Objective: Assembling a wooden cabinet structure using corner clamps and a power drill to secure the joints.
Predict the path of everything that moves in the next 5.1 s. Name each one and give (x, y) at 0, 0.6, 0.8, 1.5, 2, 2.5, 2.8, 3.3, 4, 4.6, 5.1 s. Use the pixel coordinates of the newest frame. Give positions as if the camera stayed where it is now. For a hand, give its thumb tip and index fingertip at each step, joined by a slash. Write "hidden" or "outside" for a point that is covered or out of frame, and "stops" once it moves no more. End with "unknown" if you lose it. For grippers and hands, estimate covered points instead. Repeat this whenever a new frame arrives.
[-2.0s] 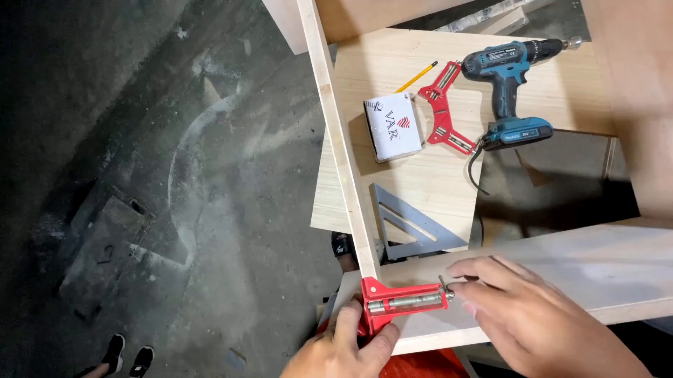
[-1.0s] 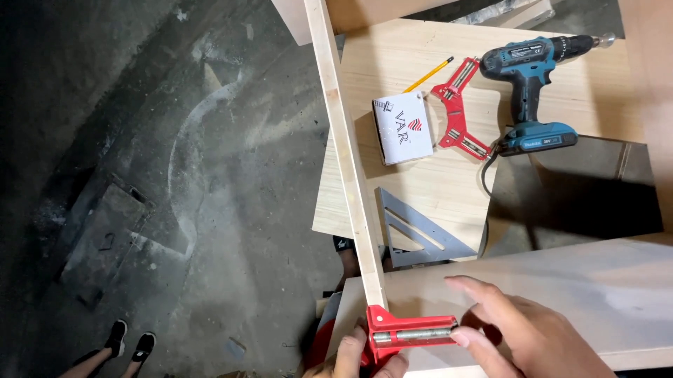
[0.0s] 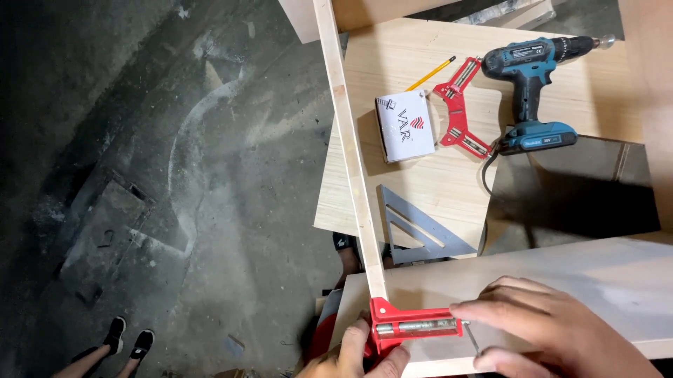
left hand: (401, 349)/(364, 319) (401, 352)/(367, 319) (401, 355)/(375, 325) (403, 351)/(384, 319) (400, 356)/(389, 330) (401, 350)/(362, 324) (406, 349)/(374, 334) (384, 339)/(398, 309) (401, 348)/(395, 323) (407, 356)/(403, 309) (406, 361)/(401, 311)
right hand: (477, 352)/(453, 314) (459, 297)/(457, 292) (476, 317)/(458, 300) (464, 339)/(437, 297) (464, 353)/(434, 305) (449, 321)/(438, 291) (448, 320)/(434, 292) (451, 323)/(438, 306) (455, 353)/(437, 307) (470, 354)/(450, 309) (469, 354)/(442, 300)

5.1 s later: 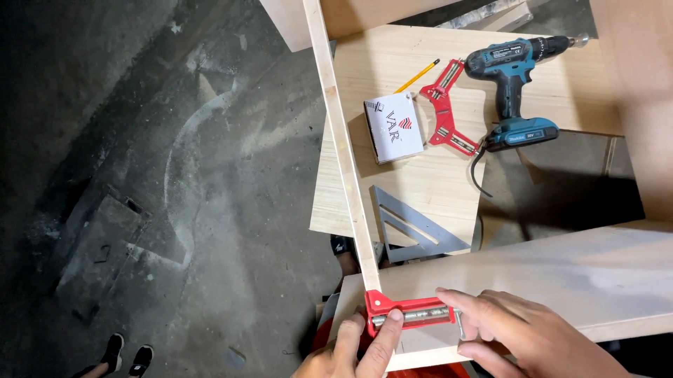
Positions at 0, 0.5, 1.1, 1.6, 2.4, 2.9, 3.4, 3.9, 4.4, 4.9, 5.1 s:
red corner clamp: (392, 319) (392, 320) (392, 321) (390, 322) (380, 354) (373, 350) (376, 353) (374, 356) (375, 364) (377, 344) (377, 362)
left hand: (402, 355)/(395, 306) (404, 358)/(397, 308) (413, 371)/(396, 309) (377, 371)/(393, 310) outside/(398, 321) outside/(397, 324) outside/(397, 320) outside/(396, 322) outside/(395, 319) stops
right hand: (463, 345)/(435, 294) (468, 344)/(447, 301) (466, 334)/(443, 293) (502, 376)/(501, 332) outside outside outside outside outside outside outside

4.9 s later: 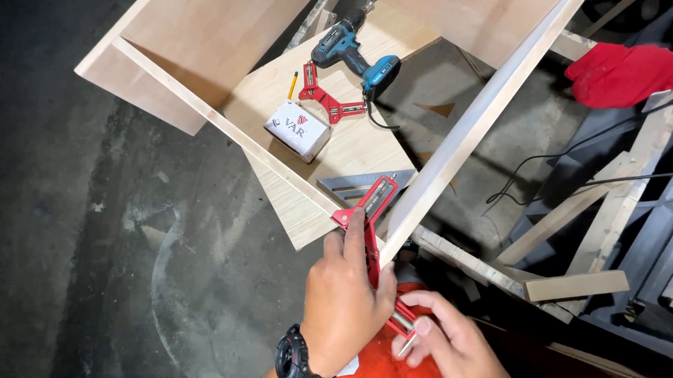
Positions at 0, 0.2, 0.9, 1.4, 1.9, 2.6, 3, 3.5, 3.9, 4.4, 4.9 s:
red corner clamp: (372, 252) (372, 254) (371, 251) (371, 251) (371, 252) (371, 256) (372, 254) (373, 254) (374, 254) (374, 253) (361, 267)
left hand: (389, 270)/(360, 212) (389, 270)/(359, 212) (386, 268)/(356, 204) (395, 257)/(360, 223) (389, 257)/(360, 219) (391, 259)/(358, 218) (392, 260)/(360, 224) (392, 261)/(361, 231) (392, 260)/(364, 228) (393, 260)/(363, 228) (353, 227)/(358, 222)
right hand: (420, 324)/(404, 301) (395, 360)/(409, 321) (410, 337)/(414, 318) (403, 240)/(406, 194) (403, 237)/(405, 194) (434, 293)/(423, 272) (396, 354)/(402, 336) (390, 351)/(409, 334) (430, 328)/(425, 316) (436, 310)/(419, 309) (423, 243)/(414, 240)

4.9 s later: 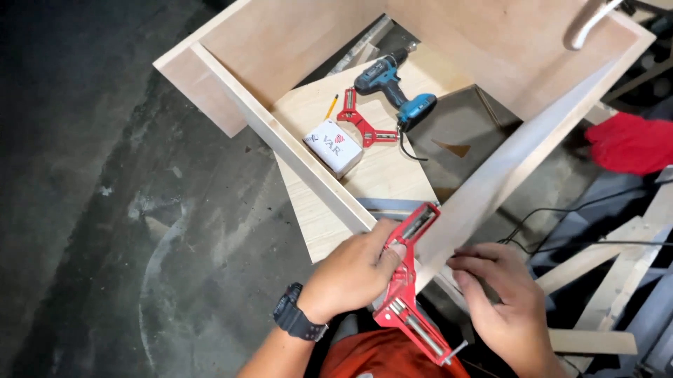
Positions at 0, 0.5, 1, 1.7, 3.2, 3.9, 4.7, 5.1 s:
red corner clamp: (402, 283) (400, 272) (404, 267) (407, 260) (400, 258) (396, 266) stops
left hand: (400, 244)/(401, 241) (397, 242)/(395, 240) (401, 244)/(395, 242) (421, 260)/(394, 209) (436, 272)/(381, 200) (331, 167)/(320, 188) (329, 167)/(320, 186) (331, 169)/(297, 165)
right hand: (461, 270)/(452, 266) (421, 267)/(415, 265) (433, 257)/(419, 259) (470, 193)/(462, 200) (419, 237)/(401, 220) (423, 280)/(403, 234) (420, 265)/(413, 257) (418, 271)/(414, 259)

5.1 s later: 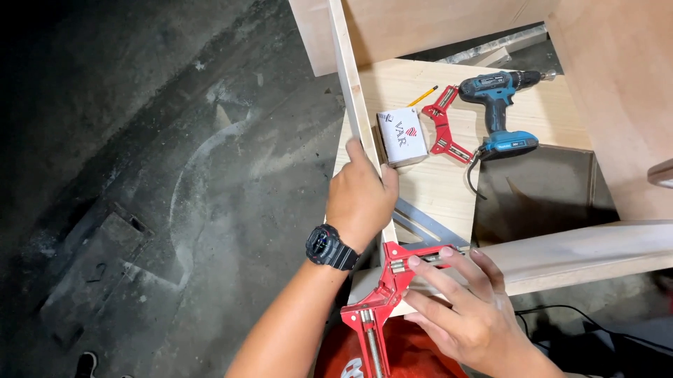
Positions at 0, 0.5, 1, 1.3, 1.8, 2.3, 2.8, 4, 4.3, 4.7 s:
red corner clamp: (389, 291) (389, 292) (390, 293) (390, 291) (391, 291) (395, 277) (398, 267) stops
left hand: (386, 167)/(358, 144) (410, 222)/(390, 196) (387, 275)/(395, 231) (386, 268)/(399, 236) (390, 266)/(401, 240) (392, 262)/(400, 240) (393, 258)/(394, 241) stops
right hand: (406, 307)/(410, 295) (410, 306)/(407, 295) (407, 308)/(408, 296) (406, 311)/(407, 295) (411, 309)/(431, 296) (421, 310)/(432, 292) (434, 316)/(437, 305) (432, 282)/(425, 291) (445, 297)/(437, 297) (449, 302)/(446, 305)

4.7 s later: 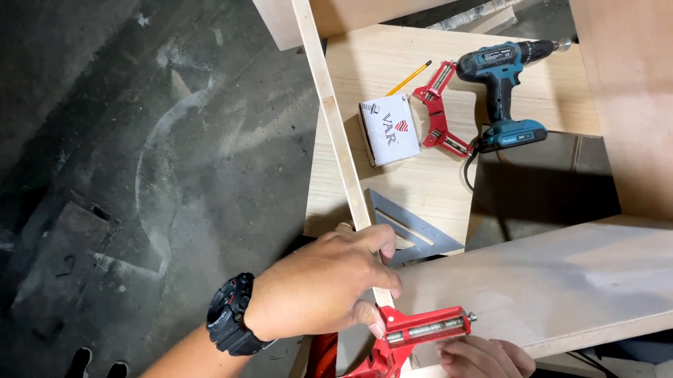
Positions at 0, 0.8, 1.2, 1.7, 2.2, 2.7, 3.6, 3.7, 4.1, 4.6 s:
red corner clamp: (392, 349) (382, 359) (382, 361) (382, 365) (384, 365) (388, 366) (392, 369) (393, 368) (395, 361) (392, 356)
right hand: (447, 348)/(443, 352) outside/(417, 373) outside/(417, 367) outside outside (472, 353)/(469, 315) (475, 362)/(472, 347) (488, 362)/(474, 345) (483, 319)/(466, 311) (473, 328)/(448, 280)

